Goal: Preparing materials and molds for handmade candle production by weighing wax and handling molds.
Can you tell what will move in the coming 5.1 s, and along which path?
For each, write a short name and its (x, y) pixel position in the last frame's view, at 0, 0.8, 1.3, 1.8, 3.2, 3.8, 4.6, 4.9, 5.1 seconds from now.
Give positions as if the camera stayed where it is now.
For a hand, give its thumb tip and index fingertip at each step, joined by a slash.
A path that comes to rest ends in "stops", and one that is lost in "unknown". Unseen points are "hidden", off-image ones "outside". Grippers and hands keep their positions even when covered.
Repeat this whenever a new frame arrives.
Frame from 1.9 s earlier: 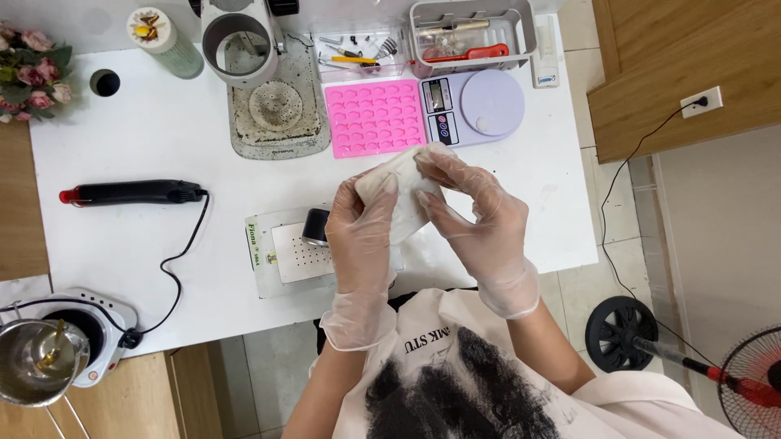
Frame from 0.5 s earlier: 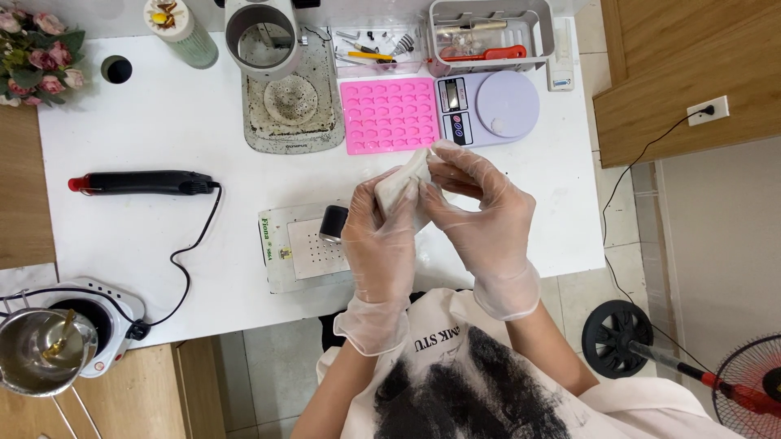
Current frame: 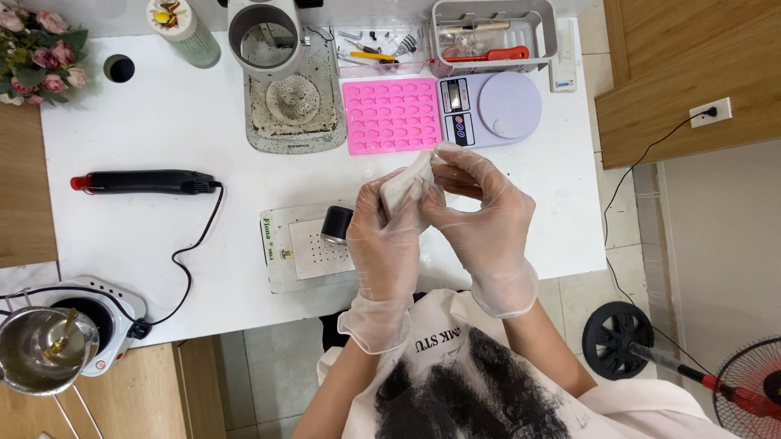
white silicone mold: (406, 184) (403, 186) (397, 194) (353, 207) (241, 248) (241, 248) (246, 245) (243, 256) (224, 275)
black handheld device with round head: (338, 224) (338, 224) (338, 224) (338, 224) (338, 224) (338, 224) (363, 227) (347, 227) (350, 208)
small white wax piece: hidden (425, 179) (424, 180) (392, 203) (263, 280) (273, 269) (257, 275) stops
left hand: (414, 189)/(408, 177) (411, 189)/(403, 179) (392, 190)/(384, 182) (335, 197)/(331, 193) (218, 245)/(217, 237) (217, 246)/(218, 237) (222, 245)/(218, 238) (217, 259)/(212, 251) (198, 280)/(191, 274)
right hand: (424, 192)/(444, 151) (428, 191)/(444, 152) (438, 181)/(434, 153) (408, 197)/(402, 175) (301, 270)/(289, 257) (308, 259)/(305, 246) (363, 236)/(384, 207) (362, 244)/(373, 202) (365, 219)/(368, 178)

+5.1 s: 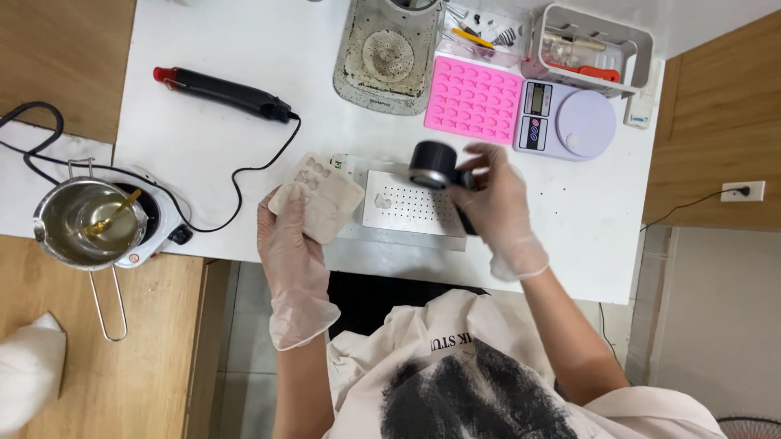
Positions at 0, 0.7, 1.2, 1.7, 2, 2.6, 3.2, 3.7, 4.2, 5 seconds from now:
white silicone mold: (317, 199) (301, 256) (353, 225) (373, 201) (375, 210) (370, 222) (367, 230) (362, 235) (248, 305) (137, 284)
black handheld device with round head: (443, 172) (378, 52) (380, 50) (383, 85) stops
left hand: (295, 195)/(287, 188) (278, 259)/(268, 260) (344, 231)/(320, 216) (378, 210)/(351, 196) (387, 219)/(363, 205) (386, 234)/(359, 220) (382, 239)/(358, 225) (365, 242)/(341, 229) (229, 311)/(214, 304) (120, 290)/(116, 287)
right hand: (450, 187)/(468, 148) (394, 68)/(398, 35) (394, 67)/(399, 31) (406, 182)/(402, 162) (399, 205)/(400, 181) (394, 218)/(395, 200) (393, 222)/(390, 204) (390, 217)/(384, 204) (316, 237)/(309, 228) (161, 215)/(164, 208)

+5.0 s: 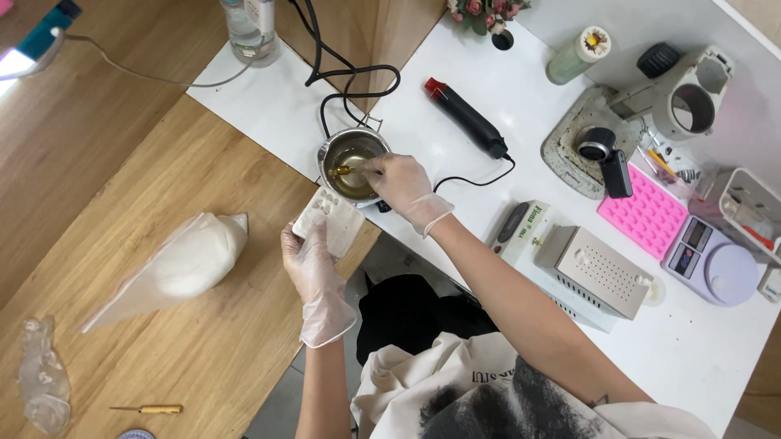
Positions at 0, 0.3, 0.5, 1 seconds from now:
white silicone mold: (328, 221) (315, 224) (293, 225) (367, 225)
small white wax piece: (585, 257) (585, 257) (585, 257) (568, 225)
left hand: (317, 220)/(310, 217) (304, 221)/(294, 221) (283, 225)/(270, 224) (354, 226)/(342, 215)
right hand: (364, 174)/(364, 170) (371, 200)/(370, 189) (442, 226)/(445, 209) (521, 240)/(531, 227)

